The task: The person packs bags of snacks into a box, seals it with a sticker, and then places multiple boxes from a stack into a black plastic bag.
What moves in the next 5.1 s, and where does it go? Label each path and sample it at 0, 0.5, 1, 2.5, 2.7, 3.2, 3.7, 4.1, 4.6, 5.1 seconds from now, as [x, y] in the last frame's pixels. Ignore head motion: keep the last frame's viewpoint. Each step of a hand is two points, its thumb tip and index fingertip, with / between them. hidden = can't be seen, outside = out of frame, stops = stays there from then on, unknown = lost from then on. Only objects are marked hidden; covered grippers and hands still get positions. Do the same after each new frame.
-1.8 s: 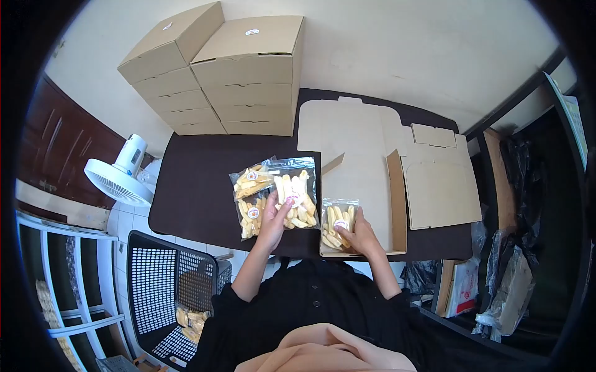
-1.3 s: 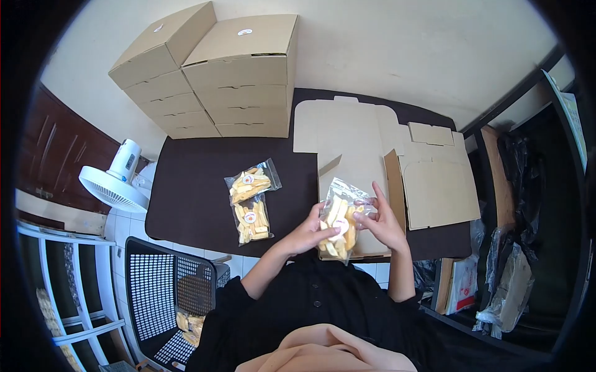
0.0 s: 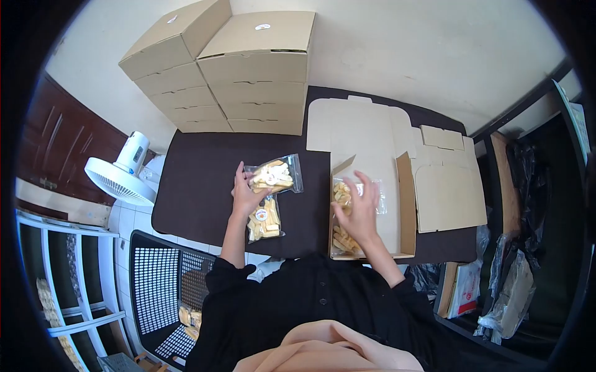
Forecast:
clear bag of snack sticks: [274, 175] [314, 196] [384, 194] stops
clear bag of snack sticks: [264, 219] [264, 219] [264, 219] [394, 229] [392, 238] [385, 235] stops
clear bag of snack sticks: hidden hidden hidden hidden hidden hidden hidden hidden [195, 322] [177, 328]
cardboard box with hinged lid: [370, 204] [370, 204] [370, 204] [377, 209] [382, 210] [371, 206] stops
left hand: [268, 190]/[242, 164] [305, 206]/[289, 160] [365, 237]/[365, 199] [382, 229]/[377, 195] [380, 239]/[378, 217] [380, 242]/[378, 217] [268, 270]/[244, 261] [189, 321]/[178, 324] [209, 319]/[193, 328] [183, 333]/[183, 330]
right hand: [338, 204]/[347, 178] [323, 224]/[327, 183] [374, 206]/[398, 191] [413, 225]/[420, 204] [416, 211]/[418, 197] [380, 200]/[383, 180] [345, 226]/[345, 203] [217, 307]/[202, 298] [200, 320]/[189, 314] [189, 315]/[178, 307]

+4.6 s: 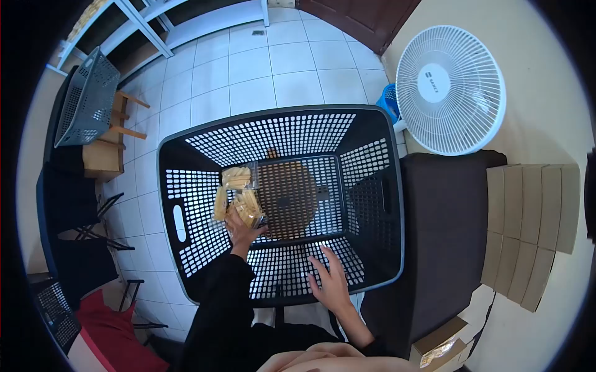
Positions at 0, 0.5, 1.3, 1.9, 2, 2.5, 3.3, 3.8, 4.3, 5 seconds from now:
clear bag of snack sticks: [244, 206] [237, 201] [449, 356] [439, 353] [436, 350] stops
clear bag of snack sticks: [251, 212] [261, 223] [423, 351] [456, 322] [459, 323] [458, 350] [454, 341] stops
left hand: [264, 229]/[233, 205] [238, 220]/[235, 210] [450, 352]/[448, 337] [467, 325]/[475, 305] [470, 325]/[478, 305] [465, 356]/[479, 342] [425, 367]/[436, 361] [436, 362]/[446, 356] [453, 339]/[467, 317] [476, 300]/[477, 282]
right hand: [312, 275]/[313, 259] [333, 280]/[340, 262] [451, 369]/[465, 356] [436, 361]/[444, 356] [429, 356]/[443, 355] [456, 368]/[462, 354] [451, 348]/[466, 344] [453, 344]/[464, 337] [451, 340]/[464, 336] [450, 363]/[459, 364]

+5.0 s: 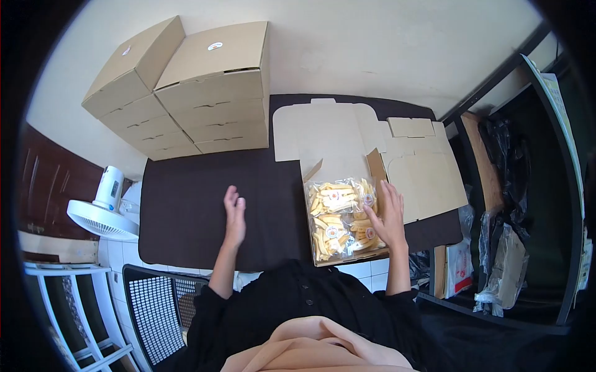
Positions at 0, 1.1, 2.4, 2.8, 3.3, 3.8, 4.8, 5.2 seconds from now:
clear bag of snack sticks: hidden hidden [188, 341] [224, 317] [379, 209] [369, 193] stops
clear bag of snack sticks: hidden [196, 345] [171, 329] [192, 283] [247, 227] [260, 216] [257, 213] [360, 215]
left hand: [238, 198]/[231, 186] [198, 349]/[195, 351] [173, 336]/[166, 331] [192, 305]/[179, 289] [255, 237]/[244, 227] [271, 233]/[258, 214] [263, 212]/[253, 197] [365, 221]/[356, 185]
right hand: [366, 208]/[383, 182] [209, 338]/[196, 333] [190, 348]/[179, 329] [232, 327]/[227, 303] [381, 216]/[384, 197] [379, 189]/[379, 183] [348, 220]/[353, 194] [374, 218]/[387, 189]

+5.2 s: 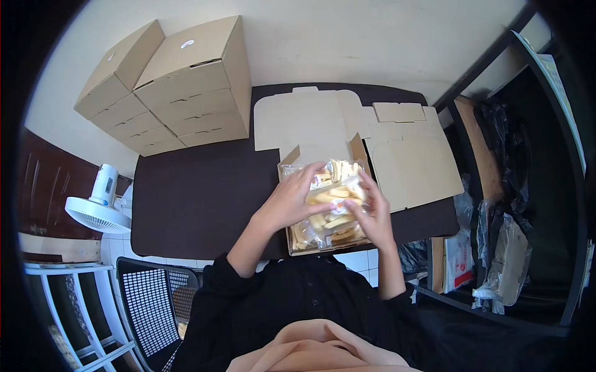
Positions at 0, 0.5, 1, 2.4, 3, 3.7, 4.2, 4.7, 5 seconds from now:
clear bag of snack sticks: [333, 201] [346, 221] stops
left hand: [333, 206]/[323, 168] [340, 242]/[341, 210] [337, 245]/[335, 208] [264, 176]/[263, 172] [296, 159]/[271, 148] [303, 160]/[273, 147] [255, 155]/[266, 153] [283, 185]/[277, 159] [287, 187]/[280, 158]
right hand: [346, 202]/[360, 172] [358, 227]/[371, 207] [360, 219]/[375, 196] [390, 147]/[392, 142] [349, 152]/[356, 138] [344, 149]/[352, 147] [383, 143]/[374, 141] [372, 169]/[373, 169] [375, 172]/[376, 166]

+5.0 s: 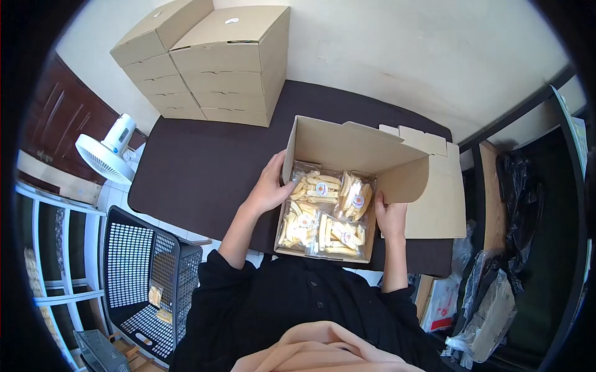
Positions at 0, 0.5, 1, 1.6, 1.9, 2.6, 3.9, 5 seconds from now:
cardboard box with hinged lid: [330, 202] [329, 210] [330, 213] [328, 214] [328, 211] [328, 211] [320, 201] [320, 201]
left hand: [291, 184]/[292, 153] [289, 201]/[295, 166] [304, 264]/[287, 208] [299, 261]/[288, 213] [301, 255]/[288, 211] [298, 241]/[296, 208] [372, 221]/[356, 189] [367, 189]/[346, 170]
right hand: [382, 192]/[384, 187] [373, 209]/[375, 199] [344, 264]/[366, 235] [335, 264]/[355, 239] [333, 262]/[355, 236] [343, 230]/[356, 216] [575, 136]/[577, 131] [575, 134]/[570, 127]

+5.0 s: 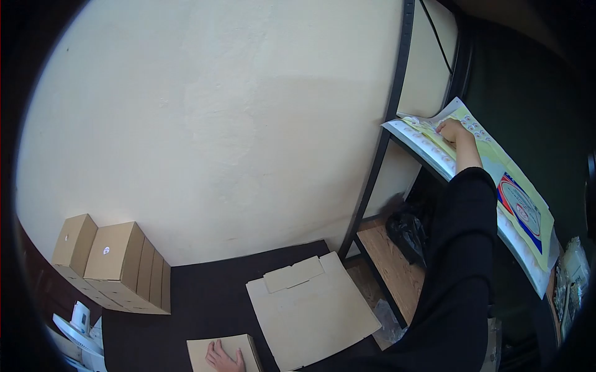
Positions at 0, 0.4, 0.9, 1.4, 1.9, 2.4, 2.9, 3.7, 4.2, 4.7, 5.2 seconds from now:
round white sticker: hidden hidden hidden hidden hidden hidden [444, 131] [432, 120] [225, 339] [228, 369] [226, 369]
right hand: [448, 132]/[438, 131] [443, 134]/[439, 131] [440, 129]/[439, 129] [444, 130]/[442, 130] [444, 130]/[443, 129] [442, 129]/[442, 129] [441, 132]/[443, 136] [434, 102]/[433, 110] [227, 340]/[229, 337] [225, 369]/[228, 367] [226, 370]/[226, 368]

